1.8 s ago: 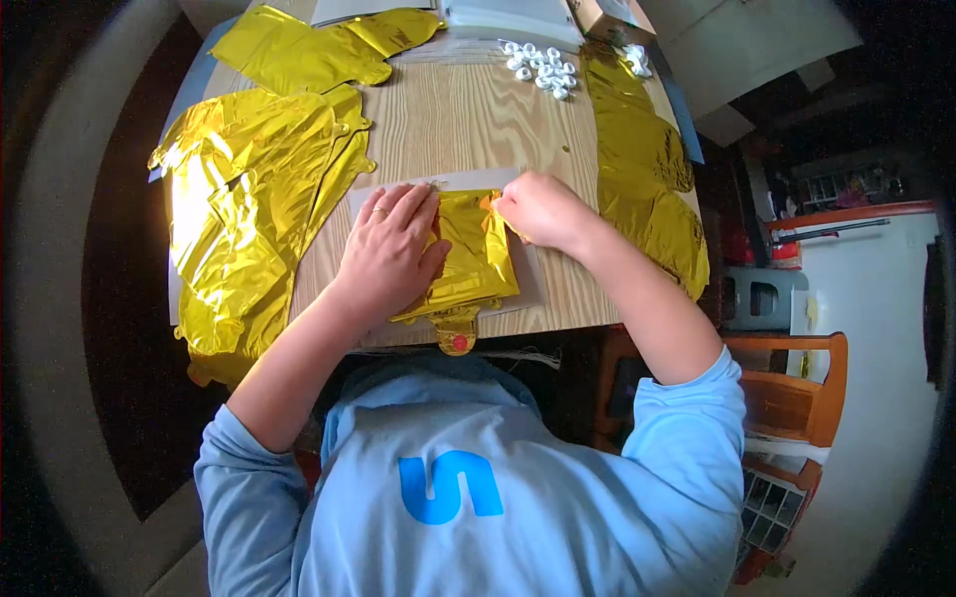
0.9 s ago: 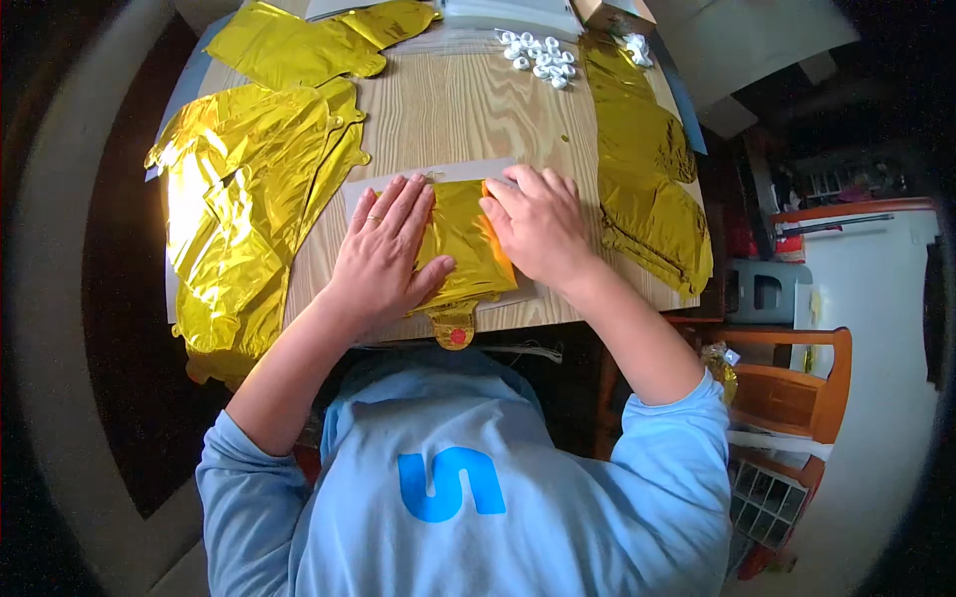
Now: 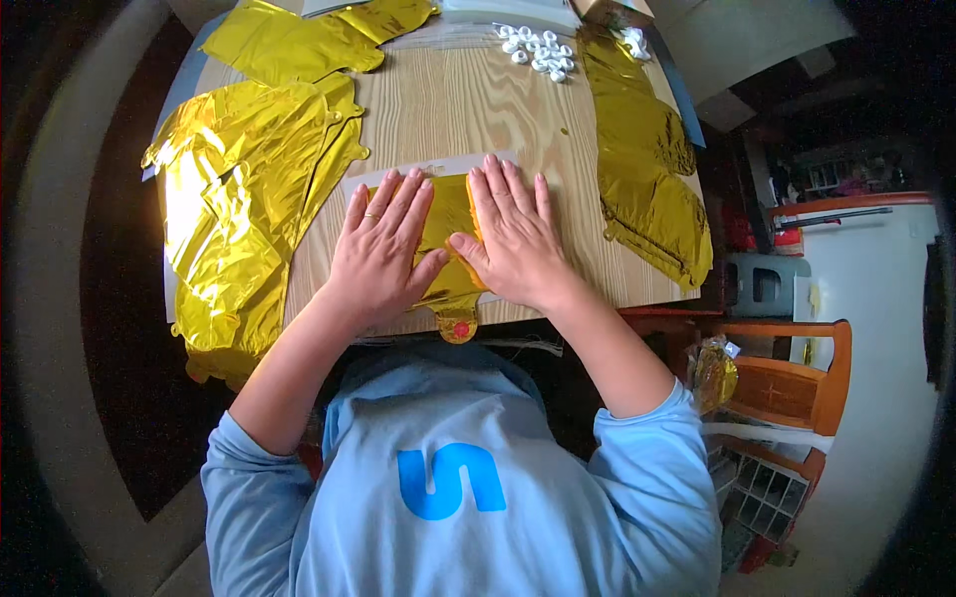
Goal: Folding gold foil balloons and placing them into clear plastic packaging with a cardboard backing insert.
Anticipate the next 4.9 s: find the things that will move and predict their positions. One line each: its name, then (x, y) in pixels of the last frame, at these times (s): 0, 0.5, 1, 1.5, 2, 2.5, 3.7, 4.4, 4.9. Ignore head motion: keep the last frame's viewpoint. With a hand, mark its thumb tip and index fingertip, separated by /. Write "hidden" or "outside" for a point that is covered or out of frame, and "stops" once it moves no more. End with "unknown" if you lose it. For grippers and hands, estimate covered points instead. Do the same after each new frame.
folded gold foil balloon: (445, 239) (448, 237) (444, 237) (428, 241) (392, 238) (436, 239) (438, 235) (437, 240) (444, 237)
left hand: (438, 251)/(424, 184) (437, 250)/(424, 182) (448, 253)/(424, 181) (428, 266)/(386, 190) (512, 255)/(455, 178) (375, 206)/(358, 170) (420, 263)/(402, 187) (392, 278)/(407, 252) (393, 284)/(406, 252)
right hand: (455, 238)/(483, 169) (494, 199)/(503, 145) (452, 237)/(470, 170) unknown

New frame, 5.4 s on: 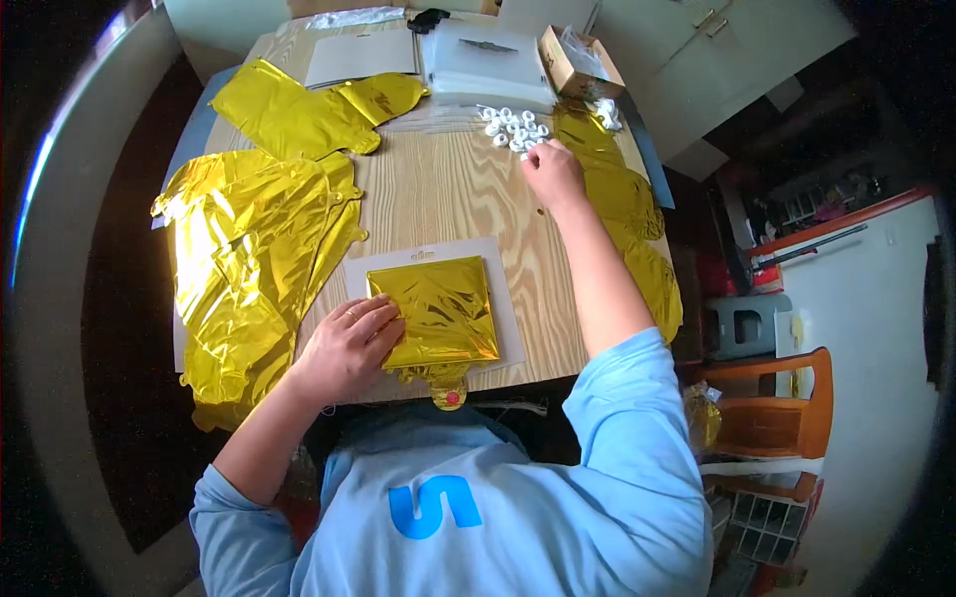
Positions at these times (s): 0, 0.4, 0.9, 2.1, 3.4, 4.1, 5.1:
folded gold foil balloon: (433, 312) (431, 319) (428, 331) (428, 328) (456, 322) (444, 310) (449, 399)
cardboard backing card: (433, 309) (433, 309) (433, 309) (433, 309) (433, 309) (433, 309) (446, 384)
small white ribbon roll: (526, 157) (528, 278) (412, 316) hidden hidden hidden hidden
clear plastic bag with warning text: hidden hidden hidden hidden hidden (433, 89) (346, 221)
left hand: (386, 357)/(400, 321) (379, 345)/(397, 316) (381, 311)/(385, 296) (409, 395)/(407, 320) (456, 363)/(416, 291) (401, 276)/(382, 209) (383, 275)/(381, 266)
right hand: (526, 159)/(531, 157) (535, 285)/(536, 281) (472, 393)/(463, 350) (450, 309)/(457, 258) (503, 70)/(521, 71) (465, 65)/(477, 71) (524, 349)/(526, 333)

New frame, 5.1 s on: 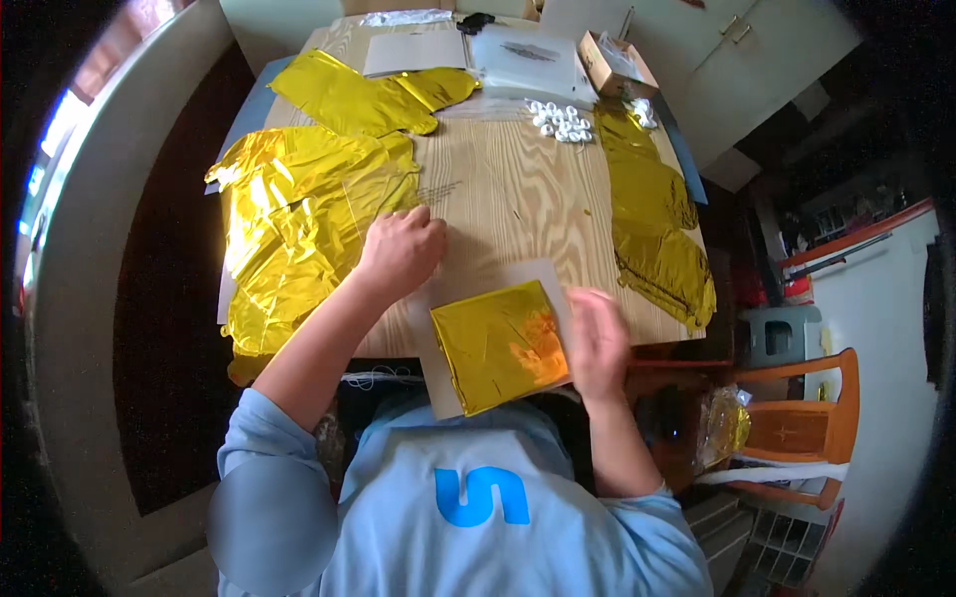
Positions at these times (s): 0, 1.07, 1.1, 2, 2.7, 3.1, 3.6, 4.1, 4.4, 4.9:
folded gold foil balloon: (500, 345) (522, 337) (519, 336) (514, 330) (479, 411) (482, 406) (494, 371) (486, 395) (483, 415) (507, 376)
cardboard backing card: (494, 340) (513, 334) (511, 333) (503, 326) (474, 404) (476, 401) (486, 366) (482, 384) (477, 410) (497, 370)
clear plastic bag with warning text: (406, 191) (446, 220) (442, 223) (475, 251) (479, 320) (475, 357) (486, 354) (481, 377) (475, 405) (496, 365)
left hand: (438, 243)/(436, 235) (452, 274)/(451, 265) (453, 274)/(453, 265) (468, 314)/(480, 292) (420, 342)/(434, 324) (418, 393)/(426, 374) (419, 407)/(434, 402) (417, 361)/(430, 347) (408, 410)/(417, 387) (436, 440)/(407, 357)
right hand: (569, 315)/(572, 301) (539, 361)/(531, 349) (537, 360)/(530, 350) (518, 356)/(518, 340) (589, 378)/(550, 362) (557, 375)/(538, 383) (561, 376)/(542, 377) (561, 351)/(534, 348) (554, 393)/(530, 398) (555, 437)/(568, 358)

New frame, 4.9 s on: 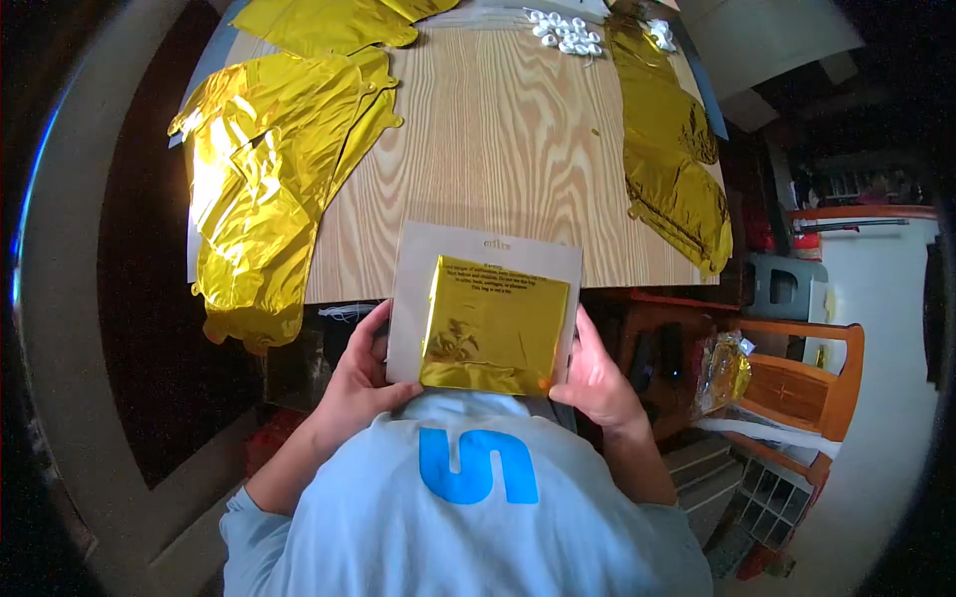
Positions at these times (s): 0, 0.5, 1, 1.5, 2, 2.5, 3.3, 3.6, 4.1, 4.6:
folded gold foil balloon: (494, 325) (506, 313) (491, 287) (500, 283) (481, 262) (475, 256) (473, 249) (473, 243) (470, 243) (468, 225)
cardboard backing card: (485, 312) (491, 300) (481, 284) (489, 283) (474, 270) (467, 265) (461, 256) (463, 250) (462, 247) (460, 231)
clear plastic bag with warning text: (485, 303) (491, 293) (481, 278) (489, 279) (475, 267) (467, 265) (461, 258) (464, 256) (462, 254) (459, 236)
left hand: (420, 389)/(386, 296) (429, 383)/(400, 288) (438, 349)/(390, 276) (435, 359)/(366, 276) (424, 351)/(395, 290) (426, 347)/(412, 309) (458, 324)/(472, 308) (461, 330)/(482, 322) (443, 394)/(444, 380) (464, 312)/(498, 257)
right hand: (551, 387)/(568, 295) (547, 388)/(593, 284) (533, 363)/(579, 276) (542, 358)/(577, 285) (529, 356)/(519, 335) (479, 346)/(487, 324) (476, 352)/(473, 325) (477, 339)/(478, 321) (530, 330)/(564, 315) (531, 302)/(531, 277)

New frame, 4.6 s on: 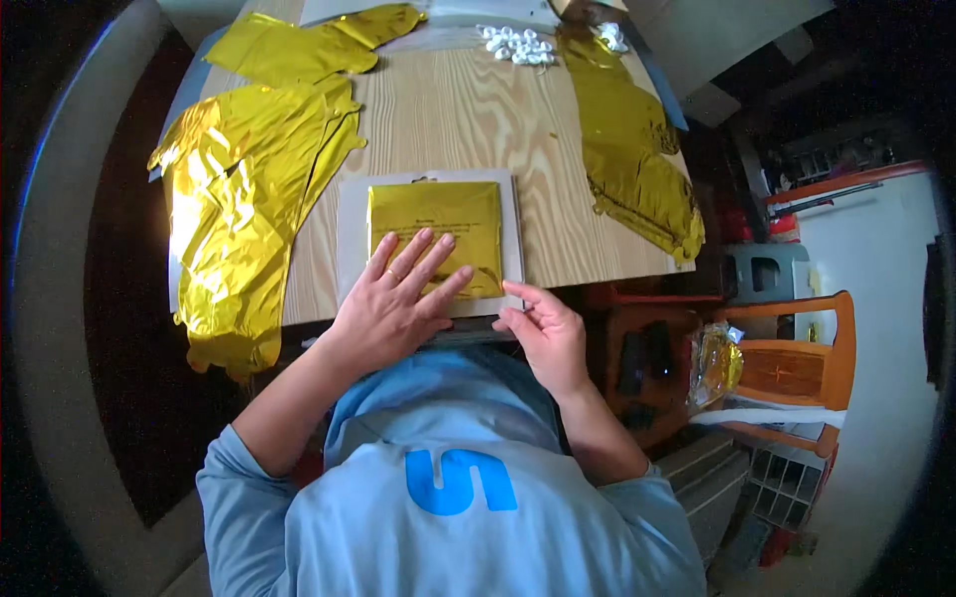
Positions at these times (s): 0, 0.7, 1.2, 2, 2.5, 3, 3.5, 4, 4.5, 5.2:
folded gold foil balloon: (436, 239) (446, 224) (446, 224) (448, 224) (447, 224) (437, 211) (434, 208) (437, 208) (434, 213) (423, 228)
cardboard backing card: (429, 245) (438, 231) (438, 231) (444, 230) (442, 230) (433, 217) (430, 213) (433, 214) (427, 218) (417, 234)
clear plastic bag with warning text: (429, 251) (438, 237) (438, 237) (444, 235) (442, 235) (433, 222) (430, 218) (433, 219) (427, 223) (418, 239)
thin translucent straw: hidden hidden (447, 66) (500, 293) (530, 274) (519, 241) (515, 232) (517, 230) (511, 228) (501, 235)
thin adhesive liner strip: hidden hidden hidden hidden hidden hidden (502, 297) (476, 341) (377, 336) hidden
left hand: (441, 326)/(468, 266) (462, 315)/(479, 251) (462, 313)/(471, 255) (447, 302)/(457, 283) (450, 307)/(457, 291) (443, 293)/(459, 274) (442, 297)/(470, 278) (443, 304)/(469, 284) (345, 362)/(344, 351) (284, 398)/(275, 394)
right hand: (506, 310)/(504, 284) (470, 56)/(472, 54) (463, 61)/(460, 61) (525, 313)/(530, 304) (534, 306)/(537, 271) (530, 291)/(539, 274) (530, 297)/(535, 288) (499, 370)/(509, 362) (492, 299)/(503, 290) (504, 318)/(513, 293)

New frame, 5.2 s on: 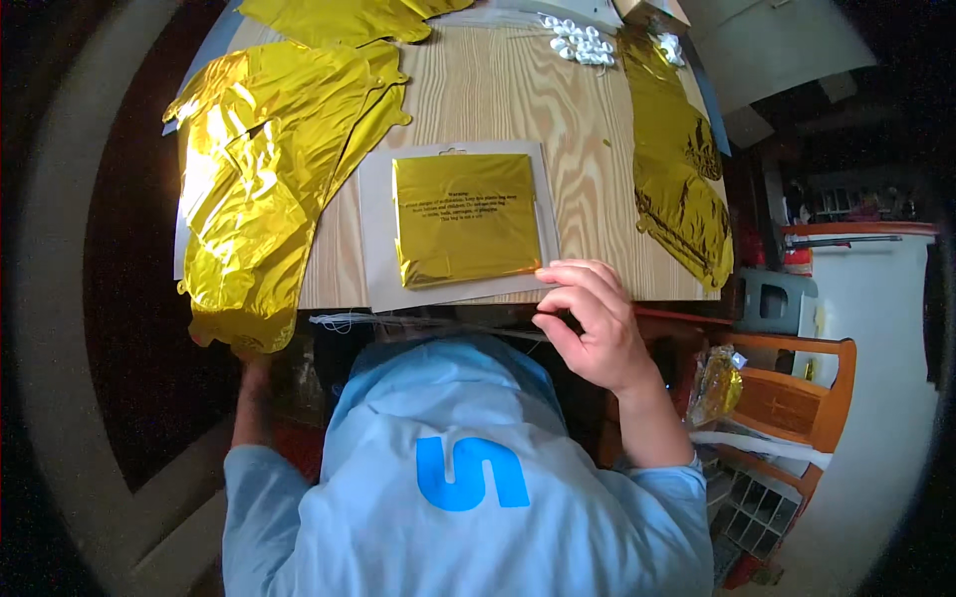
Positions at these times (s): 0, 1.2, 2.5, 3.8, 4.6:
folded gold foil balloon: (466, 218) (470, 218) (707, 351) hidden hidden
cardboard backing card: (459, 224) (462, 222) (705, 342) hidden hidden
clear plastic bag with warning text: (459, 228) (462, 222) (705, 342) hidden hidden
left hand: (283, 367)/(274, 362) (443, 325)/(482, 277) (437, 295)/(456, 277) (286, 192)/(289, 202) (256, 253)/(257, 261)
right hand: (538, 324)/(552, 301) (547, 275)/(567, 254) (749, 347)/(742, 345) (364, 201)/(366, 210) (332, 201)/(352, 233)

